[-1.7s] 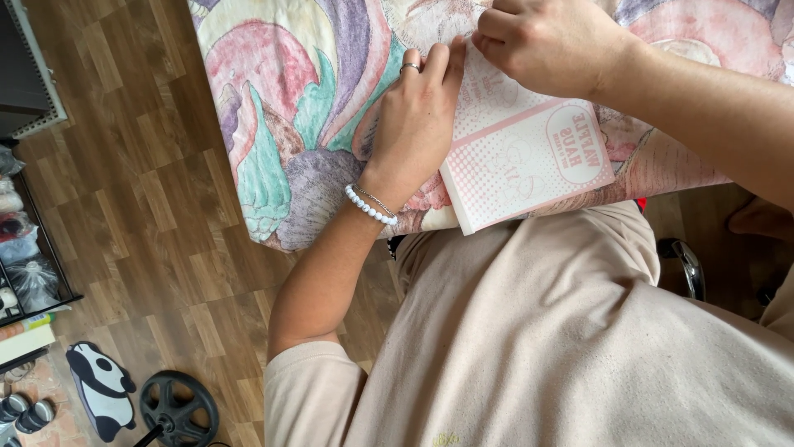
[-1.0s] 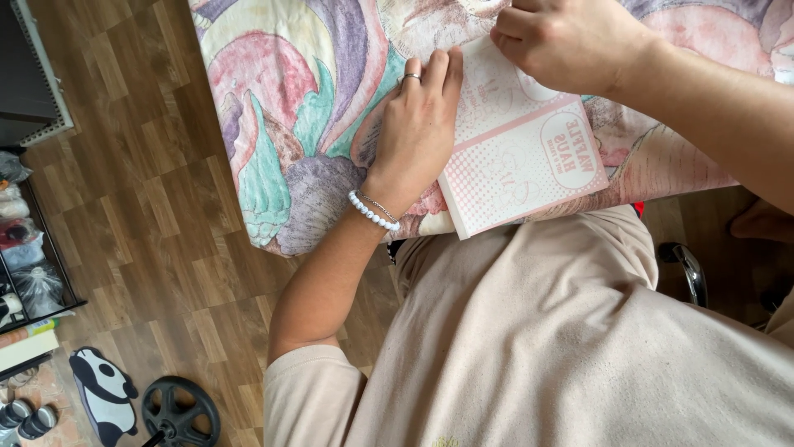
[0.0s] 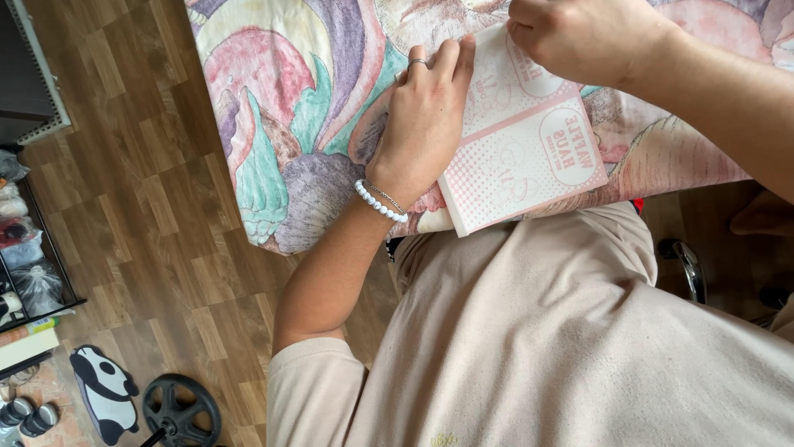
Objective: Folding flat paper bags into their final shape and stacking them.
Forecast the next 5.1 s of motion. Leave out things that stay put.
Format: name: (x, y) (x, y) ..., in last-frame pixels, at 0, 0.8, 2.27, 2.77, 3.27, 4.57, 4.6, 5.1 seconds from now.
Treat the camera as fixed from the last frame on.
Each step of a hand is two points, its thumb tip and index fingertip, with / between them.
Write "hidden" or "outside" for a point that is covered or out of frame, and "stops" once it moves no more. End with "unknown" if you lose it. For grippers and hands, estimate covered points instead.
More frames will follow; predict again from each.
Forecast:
orange and white Waffle Haus paper bag: (511, 122) (515, 118) (517, 113) (518, 106) (569, 154) (583, 155) (585, 154) (551, 129)
left hand: (442, 93)/(468, 37) (446, 93)/(471, 35) (452, 69)/(472, 28) (477, 53)/(465, 38) (530, 103)/(533, 83) (517, 125)/(501, 111) (509, 123)/(487, 127) (431, 98)/(436, 73)
right hand: (545, 13)/(558, 39) (535, 15)/(541, 29) unknown

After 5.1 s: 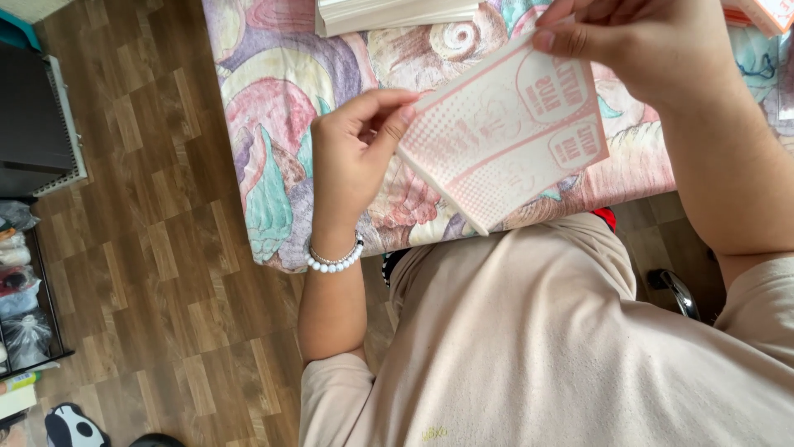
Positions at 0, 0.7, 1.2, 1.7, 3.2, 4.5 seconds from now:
orange and white Waffle Haus paper bag: (509, 134) (489, 106) (527, 151) (524, 171) (484, 187) (478, 160)
left hand: (412, 110)/(415, 92) (418, 128)/(428, 115) (413, 141)/(425, 150) (452, 102)/(453, 55) (465, 157)/(450, 133) (410, 169)/(406, 164)
right hand: (540, 38)/(550, 23) (554, 85)/(551, 33) (590, 95)/(576, 86) (491, 152)/(461, 40) (476, 143)/(474, 126) (525, 120)/(551, 101)

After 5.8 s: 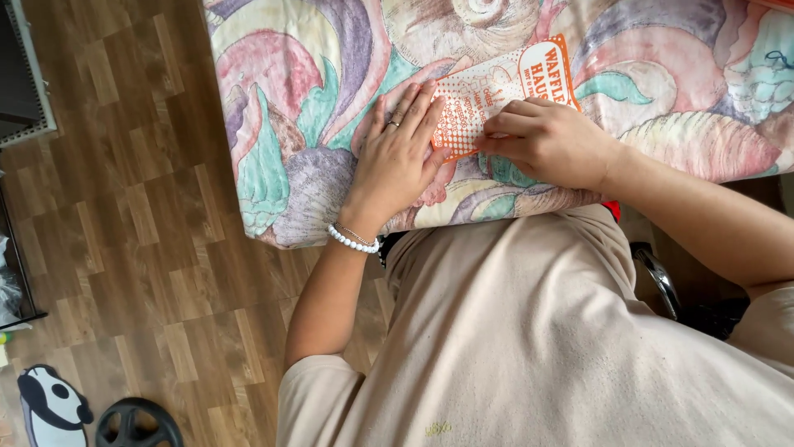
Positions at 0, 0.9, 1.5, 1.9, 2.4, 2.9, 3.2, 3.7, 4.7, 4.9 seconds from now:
orange and white Waffle Haus paper bag: (496, 99) (500, 103) (499, 101) (490, 104) (502, 99) (506, 95) (493, 110) (497, 99) outside outside
left hand: (452, 149)/(444, 96) (448, 156)/(441, 96) (449, 154)/(441, 96) (452, 152)/(442, 91) (449, 156)/(466, 99) (452, 154)/(466, 96) (457, 156)/(463, 97) (457, 159)/(465, 103) (410, 180)/(406, 155) (405, 169)/(403, 148)
right hand: (496, 145)/(480, 145) (529, 149)/(511, 136) (527, 141)/(514, 133) (470, 109)/(447, 75) (553, 83)/(554, 41) (556, 125)/(528, 129) (468, 103)/(458, 65) (504, 110)/(526, 39) outside outside

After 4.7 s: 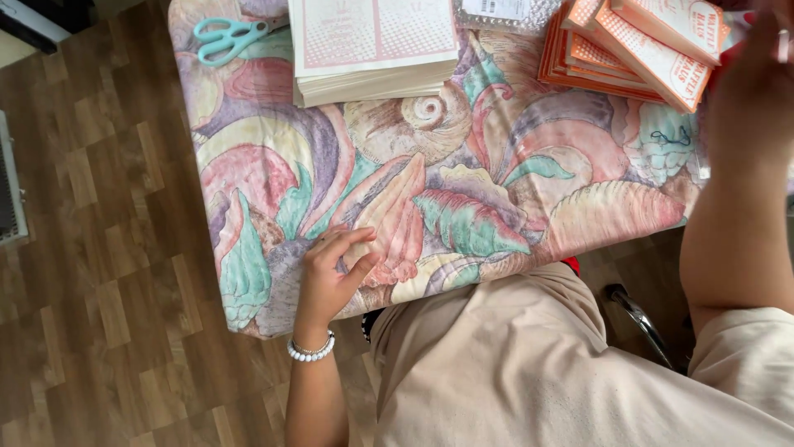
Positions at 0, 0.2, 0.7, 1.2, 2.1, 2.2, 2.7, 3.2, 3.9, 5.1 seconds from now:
orange and white Waffle Haus paper bag: (744, 27) (664, 12) (653, 30) stops
bunch of flat printed paper bag sheets: (376, 27) (376, 27) (363, 10) (349, 18) (368, 28) (367, 28) (364, 29) (347, 33) (414, 143) (434, 174)
left hand: (379, 256)/(373, 234) (373, 247)/(370, 229) (361, 242)/(360, 226) (350, 78)/(337, 58) (363, 67)/(344, 50) (359, 62)/(349, 54) (356, 64)/(336, 66) (364, 37)/outside (373, 157)/(337, 113) (352, 170)/(360, 153)
right hand: (769, 17)/(735, 31) (567, 44)/(610, 39) (365, 53)/(350, 47) (370, 32)/(381, 29) (385, 26)/(394, 31) (386, 20)/(392, 26) (378, 66)/(392, 48) (384, 24)/(397, 55) (467, 140)/(485, 139) (480, 152)/(486, 145)

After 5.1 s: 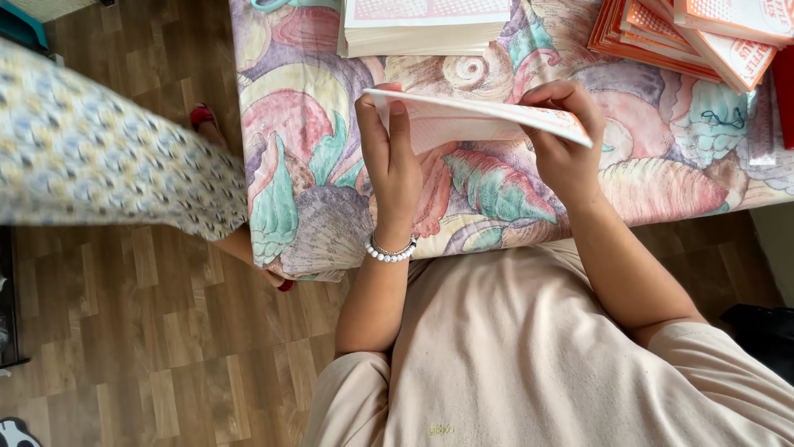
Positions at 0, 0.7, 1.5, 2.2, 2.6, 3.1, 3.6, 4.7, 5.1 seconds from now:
bunch of flat printed paper bag sheets: (471, 122) (503, 159) (508, 117) (500, 136) (496, 135) (488, 138) (516, 170) (490, 181) (490, 177)
left hand: (392, 106)/(400, 93) (466, 119)/(485, 113) (418, 134)/(407, 148) (409, 141)/(413, 143) (412, 144)/(412, 150) (413, 145)/(413, 161) (424, 163)/(409, 123) (411, 140)/(414, 135) (411, 141)/(412, 141)
right hand: (520, 110)/(527, 101) (518, 137)/(562, 35) (595, 101)/(606, 113) (575, 110)/(587, 110) (569, 119)/(580, 113) (504, 141)/(501, 109) (545, 105)/(516, 112) (523, 102)/(510, 101) (543, 94)/(524, 97)

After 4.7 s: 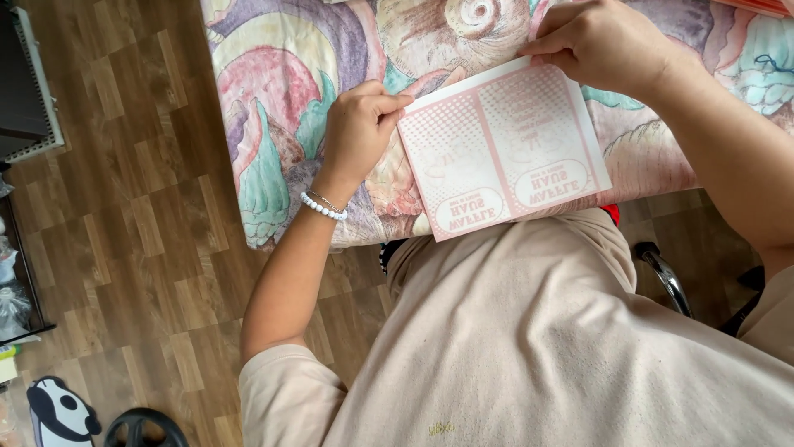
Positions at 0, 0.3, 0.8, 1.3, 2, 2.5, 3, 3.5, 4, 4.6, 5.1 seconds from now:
bunch of flat printed paper bag sheets: (499, 149) (499, 144) (500, 143) (514, 139) (523, 97) (522, 100) (507, 111) (545, 160) (512, 147) (509, 149) (510, 156)
left hand: (408, 105)/(411, 98) (407, 106)/(410, 106) (409, 103)/(386, 63) (426, 126)/(420, 104) (413, 121)/(414, 110) (417, 118)/(420, 132) (414, 116)/(418, 135) (438, 172)/(429, 178) (419, 107)/(421, 94) (412, 102)/(421, 89) (426, 108)/(433, 104)
right hand: (539, 53)/(523, 51) (563, 41)/(540, 45) (562, 39)/(554, 41) unknown

